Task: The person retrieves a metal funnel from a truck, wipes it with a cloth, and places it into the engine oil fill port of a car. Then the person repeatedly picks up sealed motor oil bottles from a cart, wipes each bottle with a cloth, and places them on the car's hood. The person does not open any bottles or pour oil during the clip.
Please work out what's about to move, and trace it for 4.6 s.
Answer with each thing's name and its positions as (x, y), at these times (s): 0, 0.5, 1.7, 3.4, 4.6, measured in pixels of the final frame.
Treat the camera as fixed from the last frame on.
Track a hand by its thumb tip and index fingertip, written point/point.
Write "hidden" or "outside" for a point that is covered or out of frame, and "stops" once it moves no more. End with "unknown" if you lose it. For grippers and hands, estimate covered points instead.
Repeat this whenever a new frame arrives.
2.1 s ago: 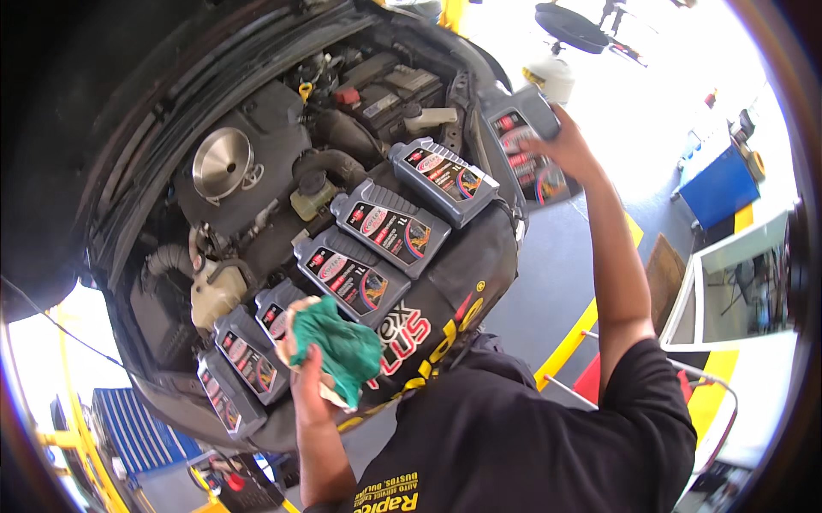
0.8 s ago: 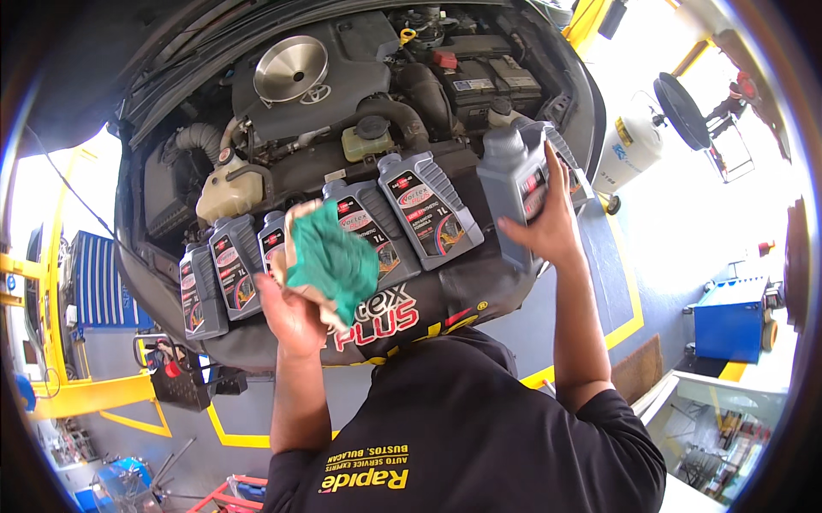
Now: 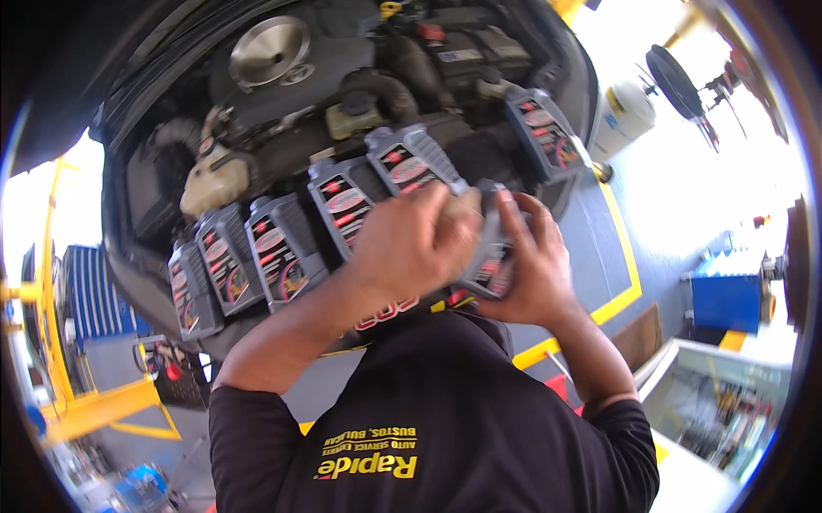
green and beige cloth: (460, 209) (421, 227) (413, 201) (292, 274) (343, 351)
gray motor oil bottle: (488, 246) (463, 253) (455, 244) (512, 187) (507, 176)
left hand: (469, 226)/(455, 217) (424, 216)/(415, 214) (418, 208)/(411, 210) (255, 235)/(266, 224) (305, 326)/(314, 307)
right hand: (485, 294)/(501, 192) (465, 295)/(463, 192) (459, 281)/(444, 190) (489, 186)/(524, 126) (350, 345)/(305, 331)

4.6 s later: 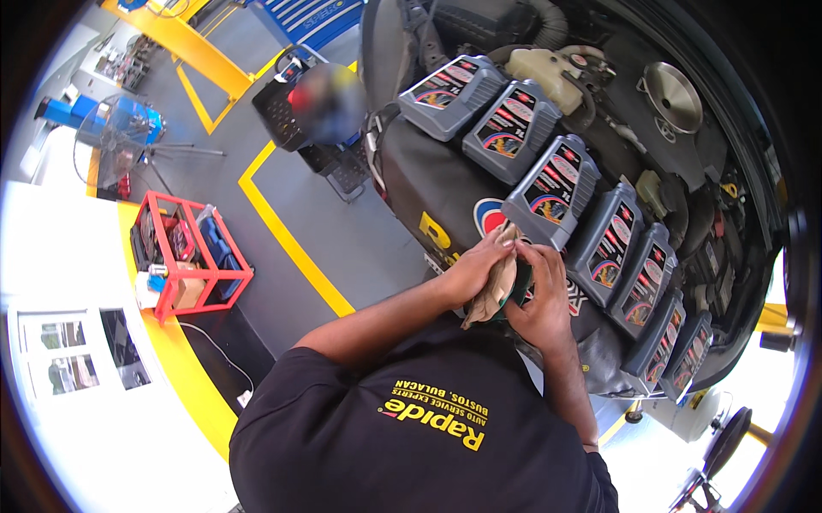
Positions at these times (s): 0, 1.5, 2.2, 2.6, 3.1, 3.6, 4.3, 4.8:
green and beige cloth: (495, 282) (281, 172) (466, 62) (406, 52) (455, 43) (564, 304) (544, 272) (551, 240)
gray motor oil bottle: (688, 355) (688, 355) (688, 355) (690, 354) (713, 369) (490, 342) (516, 314) (545, 288)
left hand: (507, 236)/(520, 235) (285, 171)/(283, 165) (481, 53)/(477, 44) (406, 27)/(412, 25) outside/(449, 7) (518, 306)/(576, 316) (537, 290)/(558, 283) (574, 248)/(568, 234)
right hand: (512, 289)/(519, 244) (408, 98)/(429, 80) (458, 141)/(509, 125) (680, 359)/(697, 379) (695, 370)/(726, 382) (503, 338)/(504, 266) (462, 350)/(556, 300) (490, 315)/(584, 278)

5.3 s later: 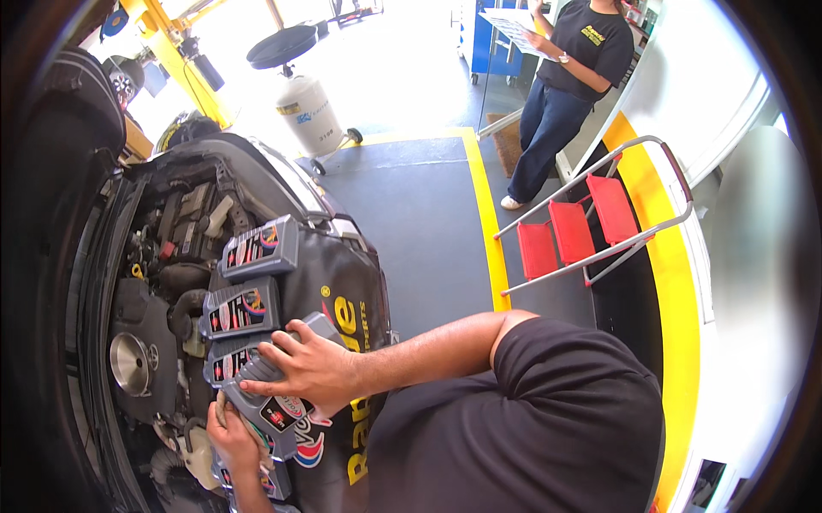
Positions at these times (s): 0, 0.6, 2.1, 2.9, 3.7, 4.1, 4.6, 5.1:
green and beige cloth: (239, 421) (204, 364) outside outside outside outside outside (288, 473)
gray motor oil bottle: (280, 391) (283, 310) (246, 203) stops
gray motor oil bottle: (242, 309) (242, 309) (242, 309) (242, 309) (232, 310) (238, 296) (247, 286) (358, 445)
left hand: (225, 407)/(223, 404) (210, 356)/(190, 335) outside outside outside outside outside (309, 475)/(291, 468)
right hand: (318, 415)/(242, 385) (298, 353)/(223, 298) (181, 240)/(139, 198) (129, 402)/(106, 392) (247, 337)/(235, 312) (241, 328)/(221, 298) (232, 309)/(215, 266) (317, 419)/(291, 425)

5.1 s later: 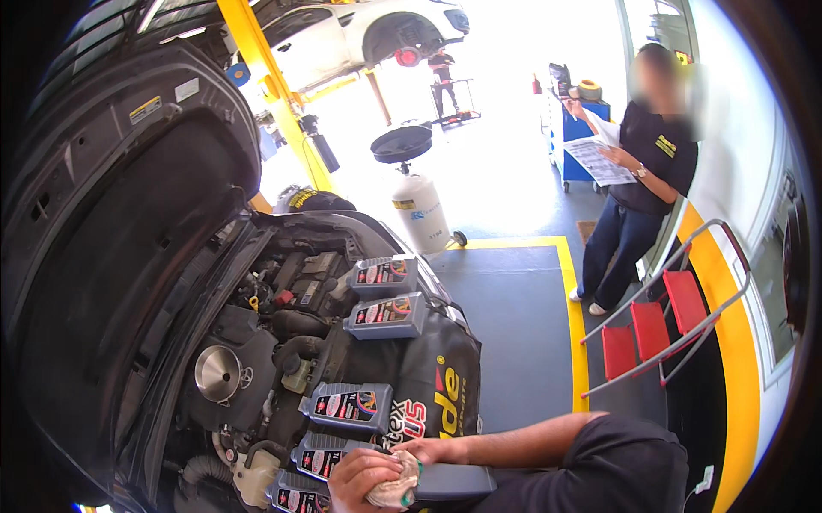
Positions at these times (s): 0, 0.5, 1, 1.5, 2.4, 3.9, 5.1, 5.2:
green and beige cloth: (396, 481) (395, 493) (349, 477) (401, 510) (354, 509) outside outside outside
gray motor oil bottle: (450, 482) (452, 482) (410, 482) (424, 486) (368, 489) outside outside outside
left hand: (412, 487)/(402, 475) (401, 497)/(391, 483) (350, 481)/(346, 481) outside outside outside outside outside
right hand: (419, 455)/(385, 461) (405, 458)/(387, 477) (405, 502)/(375, 452) (444, 493)/(383, 500) (410, 502)/(350, 481) outside outside outside

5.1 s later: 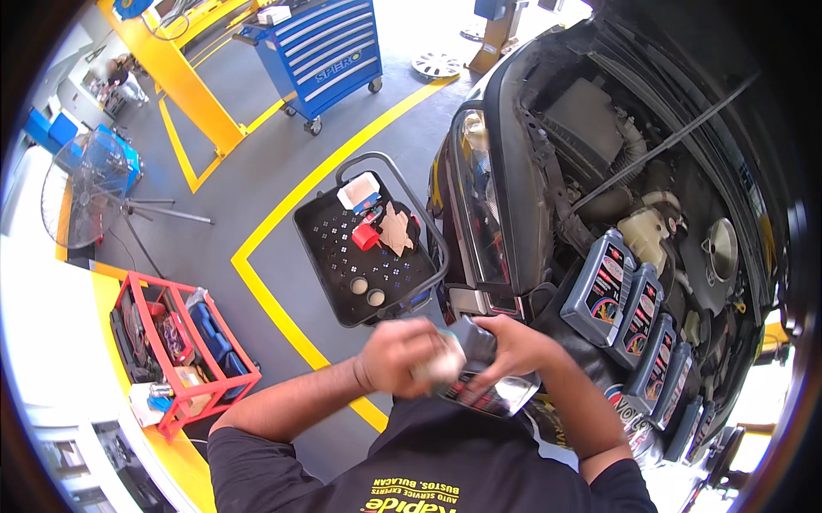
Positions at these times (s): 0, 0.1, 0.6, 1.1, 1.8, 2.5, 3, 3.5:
green and beige cloth: (441, 364) (410, 309) (367, 278) (488, 311) (526, 335) (560, 369) (650, 371) (618, 479)
gray motor oil bottle: (485, 372) (439, 339) (444, 344) (506, 347) (680, 436) (681, 414) stops
gray motor oil bottle: (672, 385) (672, 385) (672, 385) (672, 385) (672, 385) (670, 379) (691, 420) (613, 505)
left hand: (432, 365)/(442, 350) (409, 318)/(413, 307) (366, 267)/(353, 267) (489, 324)/(497, 282) (534, 338)/(532, 322) (568, 368)/(565, 355) (650, 379)/(660, 351) (601, 480)/(637, 477)
right hand: (471, 389)/(456, 343) (439, 368)/(444, 317) (447, 365)/(454, 316) (498, 375)/(523, 324) (686, 429)/(697, 428) (649, 374)/(680, 369) (678, 423)/(698, 404) (599, 507)/(606, 432)

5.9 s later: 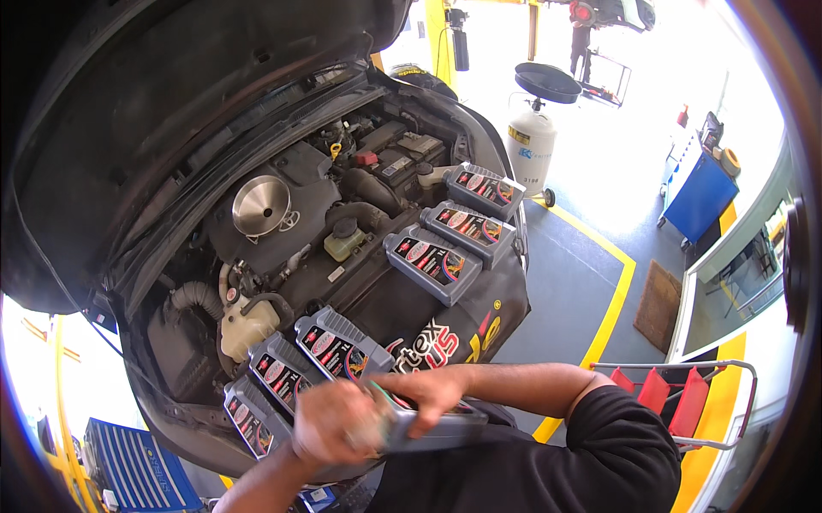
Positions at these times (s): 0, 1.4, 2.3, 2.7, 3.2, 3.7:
green and beige cloth: (372, 418) (402, 495) outside outside (231, 492) (243, 412)
gray motor oil bottle: (434, 426) (425, 449) (416, 303) (412, 280) (389, 303) (389, 303)
gray motor oil bottle: (342, 350) (342, 350) (342, 350) (342, 350) (334, 350) (354, 403)
left hand: (378, 427)/(371, 414) (392, 477)/(378, 467) outside outside (219, 498)/(217, 493) (237, 428)/(239, 401)
right hand: (415, 442)/(356, 382) (441, 472)/(352, 424) (404, 314)/(413, 239) (383, 283)/(404, 218) (339, 373)/(345, 307) (396, 436)/(362, 366)

